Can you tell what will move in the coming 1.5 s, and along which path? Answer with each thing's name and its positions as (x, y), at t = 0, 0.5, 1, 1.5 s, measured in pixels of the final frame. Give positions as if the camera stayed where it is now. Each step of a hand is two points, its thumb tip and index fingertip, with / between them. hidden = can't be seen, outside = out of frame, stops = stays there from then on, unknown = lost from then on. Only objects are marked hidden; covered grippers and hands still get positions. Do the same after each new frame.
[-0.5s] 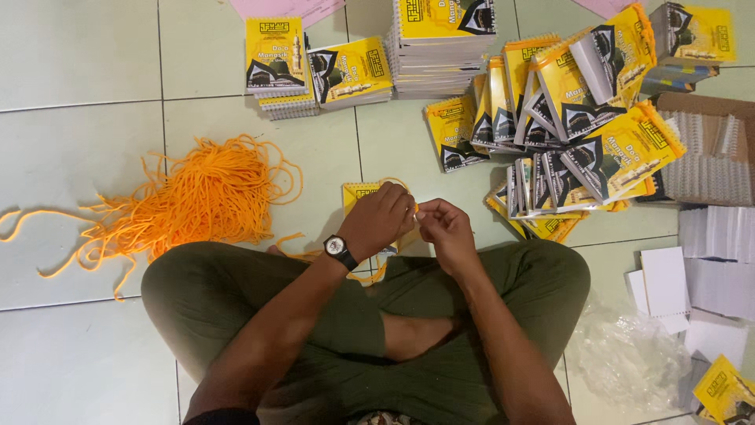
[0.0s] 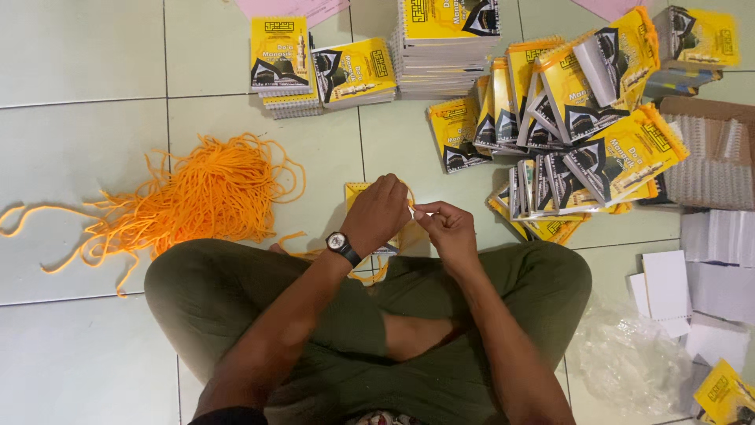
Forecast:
left hand: (405, 202)/(400, 196) (411, 219)/(416, 205) (417, 223)/(409, 215) (412, 230)/(404, 214)

